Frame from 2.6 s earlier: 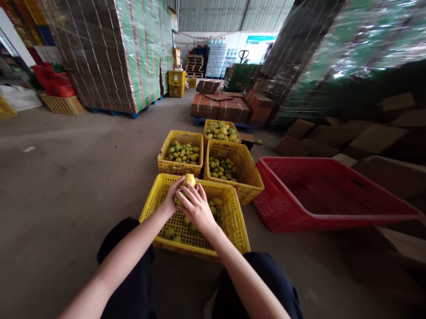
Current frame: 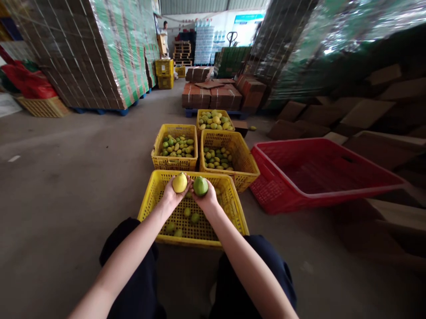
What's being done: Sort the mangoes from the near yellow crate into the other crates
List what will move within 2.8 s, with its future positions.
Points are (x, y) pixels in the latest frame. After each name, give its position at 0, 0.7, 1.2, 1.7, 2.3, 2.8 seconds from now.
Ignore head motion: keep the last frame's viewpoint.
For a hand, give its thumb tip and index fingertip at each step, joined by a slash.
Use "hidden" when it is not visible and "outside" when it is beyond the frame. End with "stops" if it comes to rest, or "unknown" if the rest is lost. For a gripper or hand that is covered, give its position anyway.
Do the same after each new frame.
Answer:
yellow mango: (180, 183) (179, 180) (177, 183) (163, 178) (168, 182) (174, 227)
dark green mango: (200, 186) (200, 190) (198, 187) (187, 212) hidden hidden
left hand: (175, 176)/(183, 171) (178, 175)/(184, 169) (174, 173)/(178, 170) (159, 172)/(164, 166) (163, 176)/(167, 171) (178, 202)/(182, 201)
right hand: (201, 176)/(198, 177) (205, 179)/(195, 181) (201, 177)/(193, 177) (189, 191)/(185, 191) (200, 196)/(198, 196) (222, 196)/(223, 194)

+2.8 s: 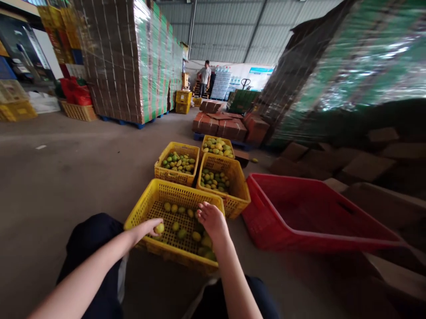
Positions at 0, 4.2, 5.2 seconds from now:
left hand: (168, 206)/(171, 207) (176, 182)/(180, 187) (170, 184)/(175, 185)

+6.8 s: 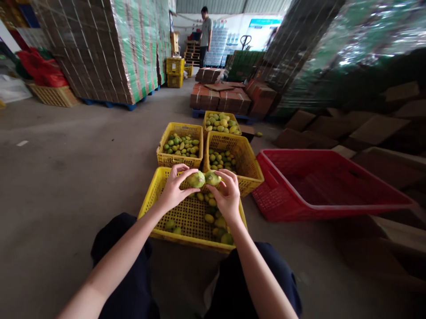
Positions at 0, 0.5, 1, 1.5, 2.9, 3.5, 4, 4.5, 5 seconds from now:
left hand: (200, 189)/(198, 172) (195, 177)/(195, 171) (191, 173)/(193, 174) (194, 172)/(197, 171) (190, 172)/(193, 171) (199, 178)/(198, 172) (191, 171)/(193, 173) (191, 171)/(191, 174) (196, 182)/(194, 171)
right hand: (208, 185)/(213, 174) (208, 183)/(211, 175) (212, 181)/(212, 178) (210, 179)/(209, 177) (215, 176)/(211, 176) (206, 183)/(207, 174) (214, 177)/(210, 171) (209, 180)/(210, 180) (216, 182)/(214, 172)

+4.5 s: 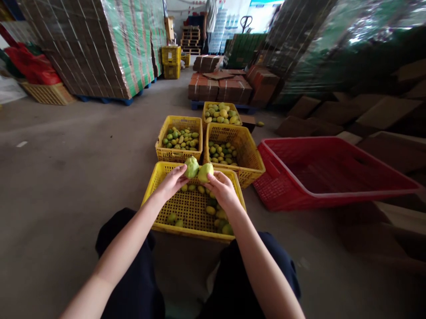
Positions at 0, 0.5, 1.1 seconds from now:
left hand: (189, 165)/(189, 168) (194, 176)/(191, 164) (186, 163)/(193, 165)
right hand: (208, 173)/(209, 173) (214, 175)/(212, 165) (212, 172)/(207, 165)

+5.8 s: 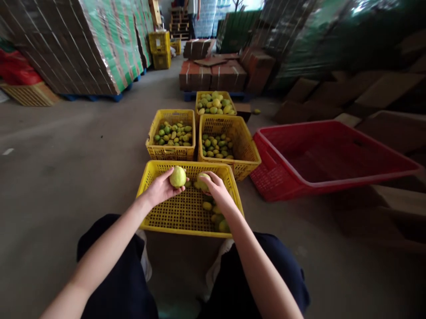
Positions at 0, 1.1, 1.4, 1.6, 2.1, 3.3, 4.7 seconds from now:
pale green mango: (178, 177) (179, 178) (183, 184) (184, 181) (179, 171) stops
yellow-green mango: (202, 182) (196, 187) (198, 185) (198, 184) (199, 169) (193, 179) (195, 173)
left hand: (176, 168)/(186, 173) (182, 166)/(185, 176) (183, 165)/(187, 190) (187, 169)/(187, 179) (186, 181)/(177, 164) (175, 162)/(181, 167) (178, 165)/(185, 168)
right hand: (200, 176)/(198, 177) (195, 169)/(191, 175) (200, 173)/(197, 181) (199, 172)/(199, 179) (198, 176)/(203, 167) (194, 172)/(195, 173) (191, 175)/(193, 167)

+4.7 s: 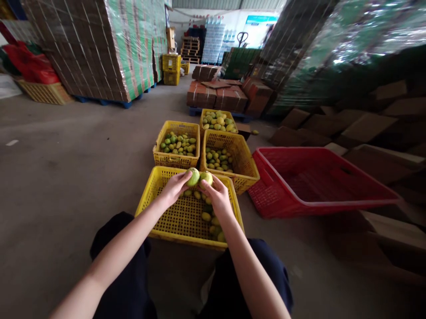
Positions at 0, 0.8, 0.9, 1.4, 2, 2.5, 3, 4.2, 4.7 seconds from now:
pale green mango: (192, 177) (180, 174) (188, 174) (194, 176) (193, 179) (188, 180) (190, 180) (193, 181) (193, 183)
left hand: (192, 170)/(195, 173) (188, 167)/(185, 173) (191, 167)/(189, 174) (193, 172)/(193, 173) (194, 170)/(196, 174) (192, 170)/(191, 175) (189, 168)/(194, 177) stops
right hand: (202, 180)/(204, 174) (210, 175)/(206, 174) (206, 177)/(202, 176) (210, 176)/(207, 179) (211, 176)/(207, 178) (205, 176)/(206, 180) unknown

